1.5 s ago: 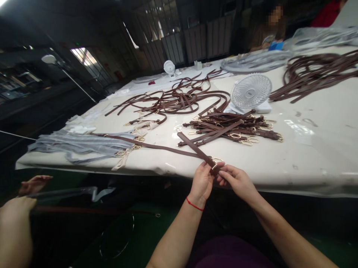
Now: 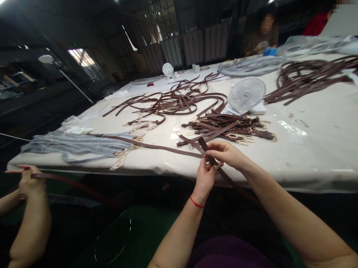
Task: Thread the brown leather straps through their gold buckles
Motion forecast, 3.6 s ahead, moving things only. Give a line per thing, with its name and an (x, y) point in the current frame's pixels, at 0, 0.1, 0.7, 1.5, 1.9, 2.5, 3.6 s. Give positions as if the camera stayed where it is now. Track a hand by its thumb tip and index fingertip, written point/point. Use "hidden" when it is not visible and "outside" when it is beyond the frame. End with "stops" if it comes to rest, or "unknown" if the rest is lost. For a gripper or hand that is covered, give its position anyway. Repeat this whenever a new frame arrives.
long brown leather strap: (230, 182) (231, 180) (233, 183) (220, 174) (220, 157) (232, 160) (213, 169)
left hand: (219, 164)/(213, 154) (217, 164)/(216, 155) (209, 160)/(212, 159) (211, 166)/(210, 161) unknown
right hand: (206, 154)/(206, 153) (209, 149)/(210, 152) (219, 170)/(226, 179) (211, 157)/(211, 155) (221, 134)/(224, 137) (223, 152)/(222, 158) (219, 173)/(219, 181)

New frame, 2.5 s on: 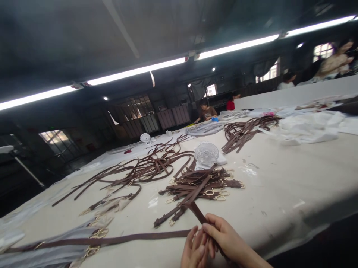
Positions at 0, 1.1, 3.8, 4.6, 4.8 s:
long brown leather strap: (211, 232) (200, 252) (222, 211) stops
short brown strap with gold buckle: hidden (170, 225) (89, 240) stops
right hand: (200, 224)/(204, 232) (207, 258)/outside (237, 197)/(232, 200) (223, 205)/(221, 207) (223, 205)/(221, 207)

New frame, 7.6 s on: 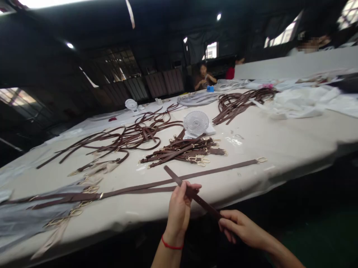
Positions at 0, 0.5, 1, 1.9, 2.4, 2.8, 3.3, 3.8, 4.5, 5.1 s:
long brown leather strap: (201, 202) (221, 191) (232, 189) (221, 180) (204, 178) (208, 183) (210, 182) (211, 187) (212, 184) (208, 188)
short brown strap with gold buckle: hidden hidden (182, 151) (157, 130) (181, 166) (183, 176) (182, 183) (183, 189) (183, 187) (181, 191)
left hand: (186, 182)/(190, 185) (196, 182)/(200, 183) (189, 162)/(192, 160) (141, 115)/(143, 119) (155, 135)/(162, 136) (160, 148)/(164, 147) (160, 168)/(158, 170) (159, 169)/(157, 166) (174, 185)/(179, 189) (181, 184)/(180, 190)
right hand: (216, 220)/(221, 232) (225, 203)/(221, 202) (237, 204)/(232, 202) (226, 193)/(222, 194) (199, 199)/(193, 198) (201, 199)/(197, 197) (199, 198)/(198, 194) (202, 202)/(201, 199) (202, 198)/(200, 197) (200, 201)/(197, 211)

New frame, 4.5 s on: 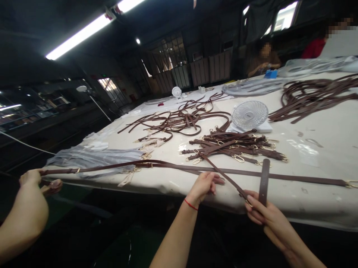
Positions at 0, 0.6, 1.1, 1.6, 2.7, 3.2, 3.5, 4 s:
long brown leather strap: (263, 186) (257, 188) (250, 190) (244, 200) (238, 188) (237, 186) (237, 187) (250, 177)
short brown strap with gold buckle: (225, 176) (223, 179) (213, 167) (212, 165) (221, 168) (220, 168) (219, 169) (224, 172)
left hand: (216, 172)/(219, 177) (224, 173)/(221, 178) (225, 174)/(230, 179) (221, 172)/(227, 176) (244, 186)/(243, 190) (241, 184)/(242, 191) (240, 184)/(241, 190) (245, 184)/(242, 186)
right hand: (248, 195)/(243, 193) (245, 197)/(238, 205) (254, 199)/(242, 206) (257, 213)/(247, 215) (246, 197)/(245, 204) (245, 194)/(248, 198) (244, 194)/(247, 198) (243, 181)/(244, 186)

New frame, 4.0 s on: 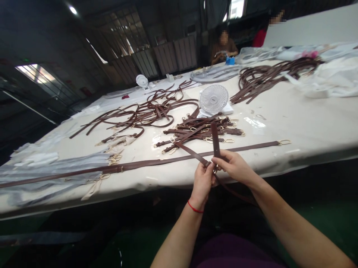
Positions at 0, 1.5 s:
long brown leather strap: (217, 154) (222, 177)

